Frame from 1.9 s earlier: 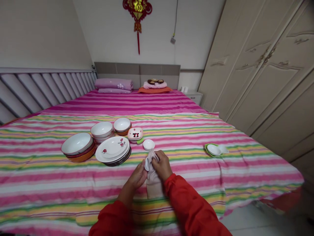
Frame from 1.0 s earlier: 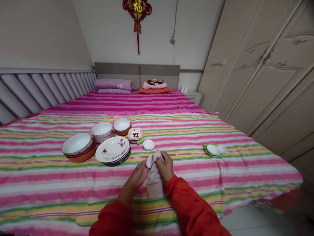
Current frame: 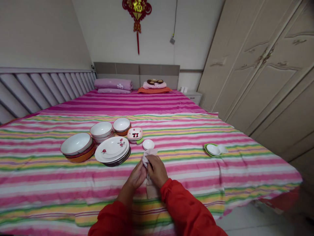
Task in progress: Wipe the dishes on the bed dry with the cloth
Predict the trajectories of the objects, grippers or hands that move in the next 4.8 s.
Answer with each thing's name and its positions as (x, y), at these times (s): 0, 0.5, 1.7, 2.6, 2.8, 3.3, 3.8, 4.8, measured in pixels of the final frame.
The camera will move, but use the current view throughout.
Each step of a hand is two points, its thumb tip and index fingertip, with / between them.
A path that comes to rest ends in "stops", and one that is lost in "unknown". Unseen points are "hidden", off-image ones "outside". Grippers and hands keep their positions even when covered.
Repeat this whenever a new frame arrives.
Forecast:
pale pinkish-beige cloth: (151, 178) (154, 176) (160, 185) (148, 165) (148, 171) (153, 178) (148, 167) (154, 177)
small white saucer: (147, 162) (148, 163) (155, 159) (149, 162) (147, 161) (150, 159) (147, 160) (151, 159)
left hand: (144, 158)/(148, 152) (145, 157)/(149, 153) (147, 160)/(150, 154) (148, 164)/(148, 156) (148, 163)/(148, 155) (145, 160)/(145, 154) stops
right hand: (150, 164)/(144, 159) (149, 161)/(146, 157) (154, 159)/(154, 156) (144, 168)/(140, 161) (146, 165)/(141, 159) (157, 166)/(155, 155) (149, 166)/(144, 156) (158, 153)/(156, 155)

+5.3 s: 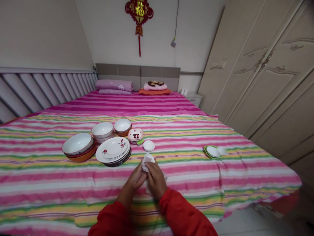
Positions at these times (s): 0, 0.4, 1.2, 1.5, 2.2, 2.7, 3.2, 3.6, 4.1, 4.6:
pale pinkish-beige cloth: (149, 170) (154, 182) (151, 183) (151, 183) (155, 180) (161, 176) stops
small white saucer: (148, 163) (150, 160) (149, 164) (150, 163) (146, 160) (149, 161) (205, 148) (213, 150) stops
left hand: (144, 158)/(150, 154) (145, 157)/(150, 153) (146, 159)/(150, 153) (146, 161)/(148, 153) (140, 157)/(144, 151) (141, 158)/(148, 152) (142, 156)/(150, 153) stops
right hand: (149, 170)/(143, 162) (157, 162)/(151, 157) (150, 163)/(144, 163) (154, 164)/(150, 165) (162, 156)/(161, 151) (155, 160)/(158, 168) (209, 151)/(206, 157) (220, 155)/(215, 159) (218, 152)/(214, 157) (200, 144)/(200, 153)

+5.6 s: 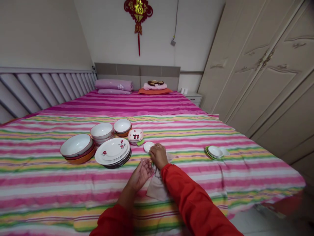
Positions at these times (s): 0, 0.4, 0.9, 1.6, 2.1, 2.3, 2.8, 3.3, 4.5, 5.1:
pale pinkish-beige cloth: (157, 182) (157, 182) (159, 183) (154, 185) (154, 185) (154, 185) (154, 184) (161, 182) (154, 179) (151, 180)
small white saucer: (149, 147) (148, 152) (147, 159) (150, 162) (149, 162) (149, 161) (149, 161) (152, 160) (150, 159) (148, 161)
left hand: (143, 159)/(149, 159) (141, 157)/(151, 154) (142, 158)/(146, 152) (146, 161)/(148, 153) (144, 159)/(150, 154) (144, 159)/(148, 152) (145, 160)/(149, 153) (148, 163)/(148, 156) (145, 161)/(145, 156) (148, 164)/(149, 159)
right hand: (150, 152)/(149, 153) (148, 155)/(146, 156) (157, 164)/(157, 156) (153, 167)/(145, 162) (150, 168)/(141, 161) (151, 166)/(144, 160) (149, 169)/(145, 167) (163, 156)/(163, 154) (157, 174)/(156, 161) (148, 156)/(146, 154)

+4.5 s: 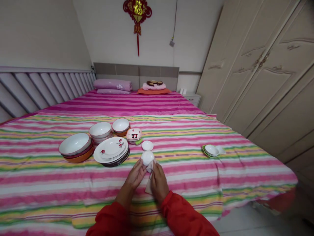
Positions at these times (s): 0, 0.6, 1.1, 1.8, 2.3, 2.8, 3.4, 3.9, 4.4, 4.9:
pale pinkish-beige cloth: (150, 175) (148, 177) (148, 173) (151, 175) (149, 175) (145, 172) (152, 174) (144, 169) (143, 167) (145, 170)
small white saucer: (148, 158) (146, 160) (149, 159) (149, 159) (148, 158) (144, 162) (149, 156) (141, 157) stops
left hand: (143, 160)/(143, 155) (146, 163)/(147, 158) (144, 161)/(144, 158) (145, 161)/(146, 155) (142, 160)/(143, 153) (146, 163)/(147, 157) (146, 156)/(147, 150) (140, 153)/(144, 151) (137, 151)/(145, 152) (141, 153)/(148, 154)
right hand: (154, 173)/(153, 160) (146, 155)/(144, 153) (151, 169)/(146, 159) (156, 155)/(152, 152) (157, 170)/(155, 159) (147, 161)/(143, 154) (153, 153)/(152, 154) (142, 165)/(137, 163) (144, 165)/(138, 158) (147, 161)/(142, 154)

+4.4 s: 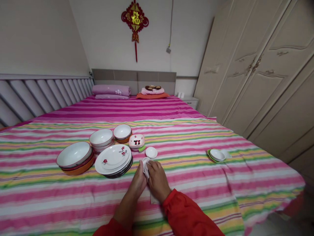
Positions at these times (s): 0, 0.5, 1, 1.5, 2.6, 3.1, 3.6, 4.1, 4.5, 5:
pale pinkish-beige cloth: (149, 177) (151, 180) (156, 183) (156, 189) (157, 183) stops
small white saucer: (146, 166) (149, 166) (153, 166) stops
left hand: (142, 159)/(150, 159) (146, 161)/(153, 162) (153, 168)/(157, 163) (156, 173)/(156, 169) (151, 165)/(150, 160) (150, 168)/(153, 168) (150, 166)/(152, 168) (149, 168)/(152, 166) (150, 167)/(152, 164) (150, 167)/(151, 169)
right hand: (150, 174)/(143, 166) (152, 170)/(147, 162) (157, 163)/(153, 158) (155, 169)/(148, 165) (158, 163)/(156, 161) (159, 166)/(153, 162) (157, 164)/(154, 163) (158, 165)/(153, 160) (159, 165)/(155, 160) (155, 165)/(152, 162)

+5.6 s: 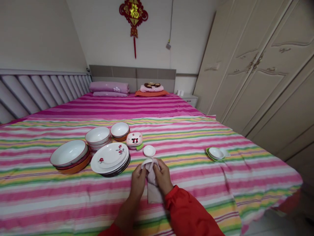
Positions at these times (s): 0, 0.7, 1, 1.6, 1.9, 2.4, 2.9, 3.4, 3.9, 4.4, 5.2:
small white saucer: (150, 165) (150, 165) (152, 164) (151, 164) (149, 164) (142, 160) (168, 155) (213, 152) (218, 153) (217, 152) (214, 151)
left hand: (146, 165)/(148, 166) (146, 166)/(149, 167) (148, 166)/(149, 167) (148, 166)/(150, 168) (146, 164)/(148, 169) (143, 161)/(142, 171) (156, 169)/(152, 174) (157, 169)/(151, 174) (157, 169)/(152, 174) (157, 168)/(151, 174) (149, 163)/(149, 165)
right hand: (154, 164)/(149, 159) (154, 164)/(150, 161) (157, 163)/(152, 159) (155, 163)/(151, 162) (153, 164)/(149, 163) (154, 166)/(153, 157) (172, 156)/(173, 152) (215, 155)/(217, 151) (219, 155)/(222, 152) (220, 151)/(224, 152) (153, 153)/(153, 151)

